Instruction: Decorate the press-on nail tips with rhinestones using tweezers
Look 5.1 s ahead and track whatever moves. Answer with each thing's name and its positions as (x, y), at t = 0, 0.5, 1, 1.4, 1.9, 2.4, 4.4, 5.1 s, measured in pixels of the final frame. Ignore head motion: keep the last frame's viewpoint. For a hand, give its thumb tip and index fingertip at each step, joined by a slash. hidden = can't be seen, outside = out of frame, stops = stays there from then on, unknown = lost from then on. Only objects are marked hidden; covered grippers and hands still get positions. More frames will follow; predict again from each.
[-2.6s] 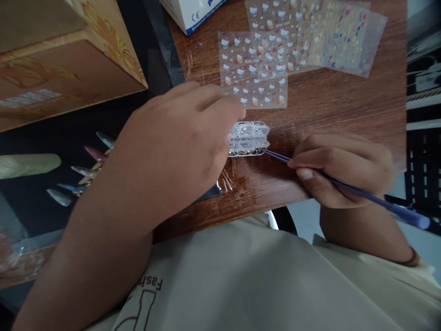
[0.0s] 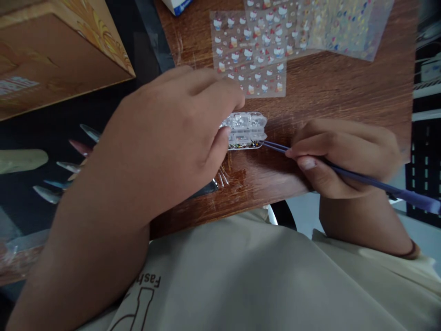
purple tweezers: (351, 175) (292, 203) hidden hidden hidden hidden hidden hidden
wooden holder with press-on nail tips: (74, 169) (64, 179) (57, 185) (99, 151) hidden hidden hidden hidden
left hand: (219, 129)/(231, 116) (174, 165)/(191, 142) (43, 198)/(49, 162) (98, 164)/(86, 147) (119, 157)/(105, 147) (108, 163)/(123, 142) (101, 192)/(118, 176) (82, 192)/(94, 182)

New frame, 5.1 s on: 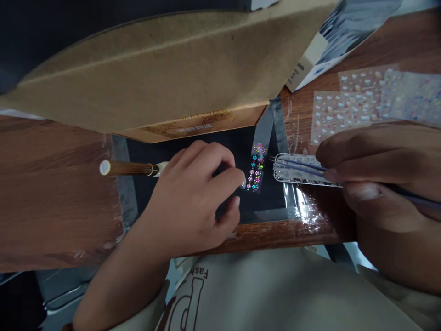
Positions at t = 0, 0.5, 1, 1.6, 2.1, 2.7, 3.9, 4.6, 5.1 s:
purple tweezers: (362, 182) outside outside outside outside outside outside outside (399, 214)
clear rhinestone organizer box: (311, 171) (311, 171) (311, 171) (312, 163) (321, 163) (322, 165) (328, 169) (298, 170) (298, 170)
wooden holder with press-on nail tips: hidden (230, 181) (216, 182) (216, 182) (216, 182) (216, 182) (216, 182) (223, 183) (227, 184)
left hand: (233, 193)/(236, 187) (230, 183)/(242, 177) (333, 184)/(358, 165) (326, 169)/(341, 159) (342, 164)/(331, 160) (346, 162)/(331, 163) (342, 164)/(331, 165) (343, 166)/(342, 147) (235, 191)/(235, 168)
right hand: (341, 178)/(319, 188) outside/(417, 216) (410, 211)/(407, 209) (389, 200)/(390, 200) (384, 200)/(384, 204) (379, 199)/(373, 203) (378, 199)/(372, 204) (401, 212)/(395, 215) (334, 203)/(322, 210)

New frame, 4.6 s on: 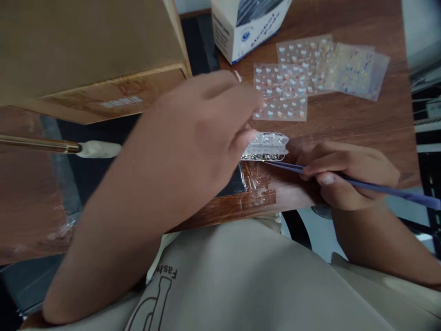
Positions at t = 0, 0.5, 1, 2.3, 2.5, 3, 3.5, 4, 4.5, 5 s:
purple tweezers: (353, 182) (253, 166) (215, 166) (213, 163) (216, 161) (230, 138) (239, 136) stops
wooden holder with press-on nail tips: (159, 165) (164, 165) (182, 165) stops
left hand: (243, 132)/(251, 117) (166, 171)/(168, 148) (179, 170)/(178, 154) (178, 168)/(178, 155) (177, 167)/(178, 154) (174, 167)/(180, 163) (169, 166)/(176, 163) (178, 167)/(179, 163) stops
right hand: (310, 177)/(303, 180) (224, 167)/(212, 174) (199, 168)/(186, 175) (194, 167)/(185, 173) (199, 166)/(192, 170) (220, 145)/(213, 150) (225, 141)/(221, 147) (226, 143)/(220, 146) (229, 144)/(219, 149) (232, 147)/(221, 148)

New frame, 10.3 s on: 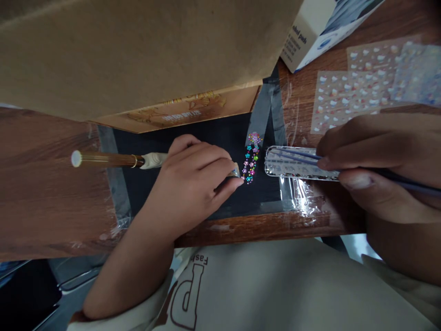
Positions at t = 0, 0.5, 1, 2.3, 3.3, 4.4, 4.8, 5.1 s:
purple tweezers: (360, 169) (362, 169) (364, 170) (366, 174) stops
left hand: (241, 178)/(233, 178) (239, 183)/(228, 173) (235, 178)/(230, 177) (236, 170)/(232, 173) (228, 174)/(232, 174) (224, 173)/(232, 170) stops
right hand: (331, 176)/(316, 174) (333, 178)/(317, 175) (336, 174)/(316, 175) (337, 175)/(320, 184) (335, 177)/(318, 180) (336, 182)/(320, 175) (337, 181)/(318, 176) (333, 179)/(316, 177)

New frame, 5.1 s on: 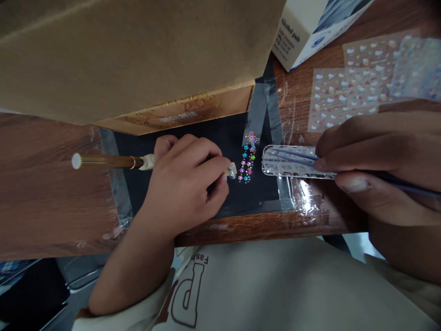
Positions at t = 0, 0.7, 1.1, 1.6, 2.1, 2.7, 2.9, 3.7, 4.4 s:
purple tweezers: (358, 171) (359, 171) (359, 172) (358, 172) (383, 175) (427, 244) (401, 234) (407, 215) (410, 215)
clear rhinestone organizer box: (301, 162) (301, 162) (301, 162) (301, 162) (301, 162) (301, 162) (301, 162) (324, 166) (315, 165)
wooden holder with press-on nail tips: (230, 170) (230, 170) (230, 170) (230, 170) (230, 169) (208, 174) (200, 175) stops
left hand: (221, 172)/(227, 174) (219, 172)/(224, 172) (221, 171)/(226, 173) (220, 171)/(226, 173) (218, 173)/(224, 172) (216, 167)/(220, 162) (236, 184)/(246, 167) (291, 170)/(320, 147) (288, 174)/(306, 148)
right hand: (325, 178)/(309, 176) (327, 179)/(309, 178) (325, 178)/(310, 181) (328, 177)/(310, 179) (341, 179)/(325, 189) (364, 223)/(365, 228) (351, 218)/(345, 218) (349, 198)/(344, 197) (349, 196)/(345, 192)

